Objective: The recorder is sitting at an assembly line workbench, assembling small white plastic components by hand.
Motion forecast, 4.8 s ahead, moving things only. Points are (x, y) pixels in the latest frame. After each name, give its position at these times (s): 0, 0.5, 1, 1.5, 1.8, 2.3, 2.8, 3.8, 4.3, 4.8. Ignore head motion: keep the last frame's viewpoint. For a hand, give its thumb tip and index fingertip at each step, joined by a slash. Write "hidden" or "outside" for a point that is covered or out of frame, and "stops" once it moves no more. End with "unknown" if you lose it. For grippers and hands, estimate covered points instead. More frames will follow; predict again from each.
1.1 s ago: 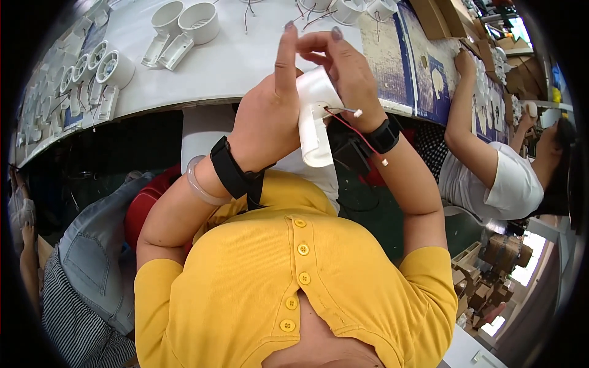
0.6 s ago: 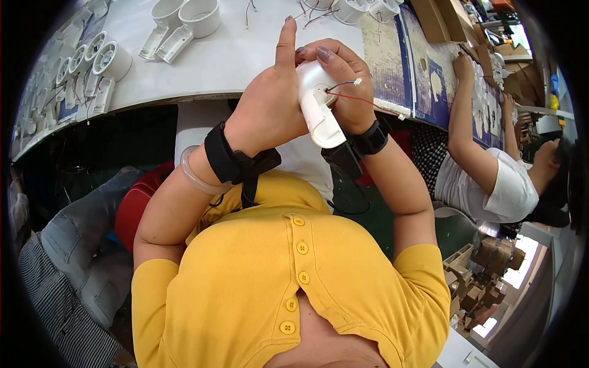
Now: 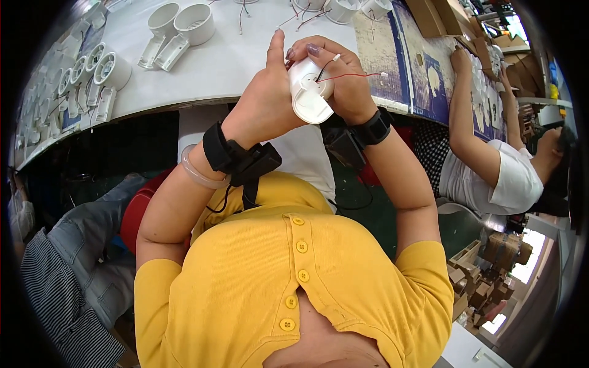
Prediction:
white plastic housing with wired motor: (308, 85) (295, 66) (274, 53) (288, 68) (281, 80) (250, 70) (220, 55) (256, 54) (264, 66) (233, 67)
left hand: (328, 110)/(279, 34) (319, 88)/(283, 34) (306, 56)/(284, 23) (307, 86)/(272, 34) (298, 112)/(261, 48) (250, 109)/(217, 51) (220, 95)/(196, 56) (228, 81)/(217, 39) (250, 94)/(238, 56) (220, 100)/(192, 72)
right hand: (310, 49)/(294, 54) (329, 36)/(308, 33) (309, 39)/(292, 31) (309, 59)/(295, 34) (297, 88)/(277, 48) (275, 74)/(246, 38) (241, 78)/(224, 27) (248, 97)/(253, 14) (248, 79)/(246, 44) (249, 75)/(239, 42)

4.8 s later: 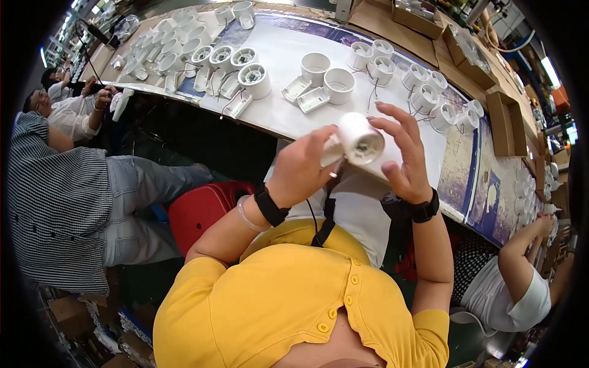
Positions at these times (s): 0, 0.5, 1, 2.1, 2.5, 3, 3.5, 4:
white plastic housing with wired motor: (356, 140) (264, 98) (277, 93) (268, 64) (258, 56) (249, 48) (242, 48) (244, 51)
white plastic housing with wired motor: (253, 81) (253, 81) (252, 77) (242, 53) (234, 48) (227, 41) (223, 39) hidden
white plastic housing with wired motor: (244, 60) (244, 60) (244, 60) (243, 37) (236, 31) (232, 27) (228, 24) (226, 22)
white plastic housing with wired motor: (222, 58) (222, 58) (222, 58) (219, 39) (212, 37) (209, 31) (205, 29) (203, 29)
white plastic housing with wired motor: (202, 57) (202, 57) (202, 57) (199, 47) (192, 46) (191, 38) (186, 39) (186, 40)
left hand: (337, 160)/(330, 129) (266, 123)/(247, 105) (266, 111)/(238, 78) (262, 79)/(232, 46) (252, 71)/(224, 42) (241, 62)/(216, 37) (234, 61)/(210, 39) (261, 44)/(239, 27)
right hand: (377, 159)/(374, 128) (387, 167)/(381, 140) (389, 161)/(385, 149) (366, 159)/(361, 159) (359, 158)/(355, 158) (360, 160)/(356, 160) (357, 159)/(355, 157) (356, 174)/(353, 168)

